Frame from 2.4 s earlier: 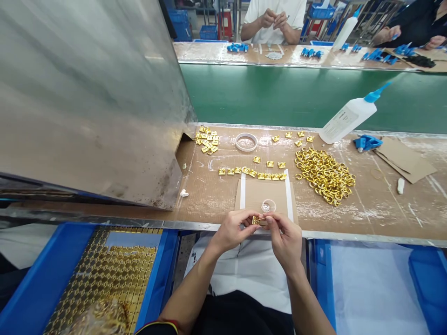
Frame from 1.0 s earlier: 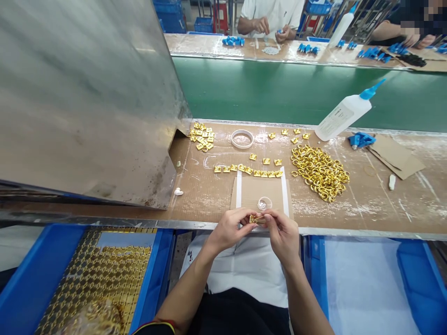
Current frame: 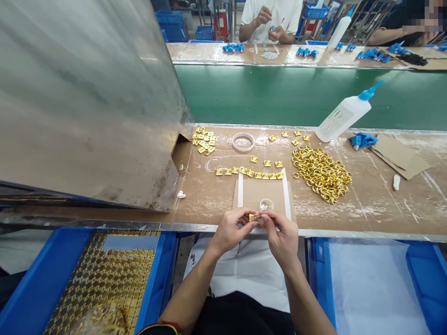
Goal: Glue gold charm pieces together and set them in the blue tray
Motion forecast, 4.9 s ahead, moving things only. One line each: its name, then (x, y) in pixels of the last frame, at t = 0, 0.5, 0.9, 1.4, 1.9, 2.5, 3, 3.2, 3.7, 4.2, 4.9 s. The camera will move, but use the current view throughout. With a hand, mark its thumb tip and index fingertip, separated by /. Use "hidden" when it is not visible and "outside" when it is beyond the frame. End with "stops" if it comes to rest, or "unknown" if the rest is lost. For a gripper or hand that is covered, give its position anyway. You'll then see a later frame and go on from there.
thin glue applicator stick: (260, 216) (260, 215) (260, 216) (260, 215) (260, 217) (260, 216) (272, 205) (270, 204) (268, 204) (272, 203) (264, 218)
right hand: (264, 213)/(256, 217) (263, 214)/(256, 216) (264, 213)/(256, 216) (264, 214)/(256, 217) (266, 214)/(258, 218) (266, 215)/(257, 218) (280, 206)/(273, 207) (274, 204)/(266, 205) (271, 203)/(263, 204) (278, 202)/(272, 204) (272, 215)/(265, 217)

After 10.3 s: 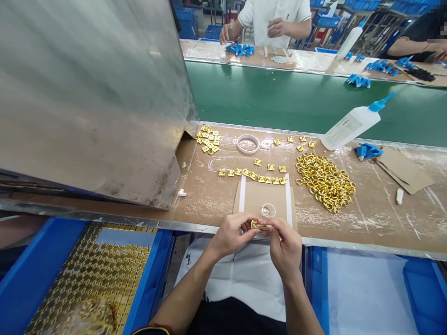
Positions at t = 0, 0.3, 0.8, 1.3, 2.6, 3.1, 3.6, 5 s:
square gold charm piece: (255, 224) (255, 224) (255, 223) (254, 223) (255, 224) (255, 224) (255, 223) (214, 281)
left hand: (259, 228)/(261, 225) (259, 229)/(262, 224) (260, 228)/(262, 224) (259, 228)/(261, 224) (258, 229)/(262, 225) (258, 229)/(262, 225) (259, 229)/(261, 225) (222, 294)/(222, 270)

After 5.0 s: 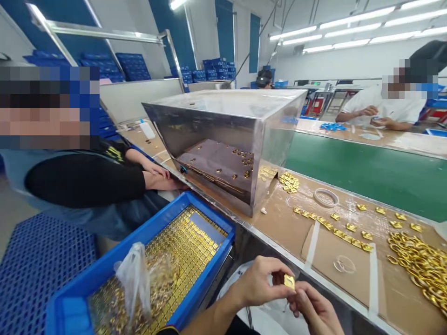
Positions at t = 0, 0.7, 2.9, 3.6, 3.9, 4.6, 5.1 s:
square gold charm piece: (289, 282) (275, 266) (186, 268) (254, 259) (290, 263) (302, 246) (302, 244)
gold ring charm piece: hidden hidden hidden (274, 259) (312, 272) (319, 266) (319, 253)
left hand: (297, 294)/(295, 280) (281, 274)/(277, 252) (184, 267)/(193, 262) (251, 260)/(257, 250) (288, 265)/(292, 258) (302, 246)/(302, 243) (306, 248)/(305, 243)

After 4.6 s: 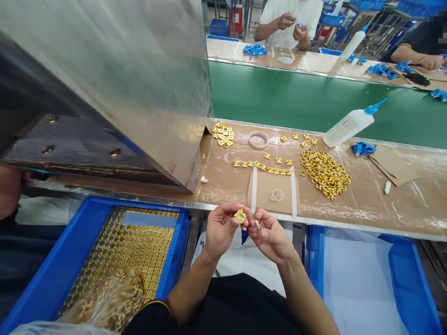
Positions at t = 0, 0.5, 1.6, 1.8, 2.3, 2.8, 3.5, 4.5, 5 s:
square gold charm piece: (240, 216) (240, 211) (246, 209) (243, 209) (237, 210) (232, 212) (236, 215) (228, 215) (223, 216)
gold ring charm piece: (258, 224) (256, 210) (250, 208) (245, 207) (239, 208) (236, 211) (240, 213) (232, 213) (227, 214)
left hand: (238, 220)/(241, 210) (244, 216)/(243, 207) (251, 214)/(247, 206) (242, 213)/(243, 205) (235, 213)/(237, 209) (228, 202)/(235, 217) (233, 202)/(238, 214) (226, 207)/(232, 213) (221, 211)/(228, 212)
right hand: (259, 230)/(255, 219) (254, 209)/(250, 209) (249, 209)/(248, 211) (246, 208)/(244, 209) (244, 208)/(236, 207) (245, 215)/(239, 210) (247, 217)/(241, 216) (240, 216)/(234, 217) (232, 219)/(229, 217)

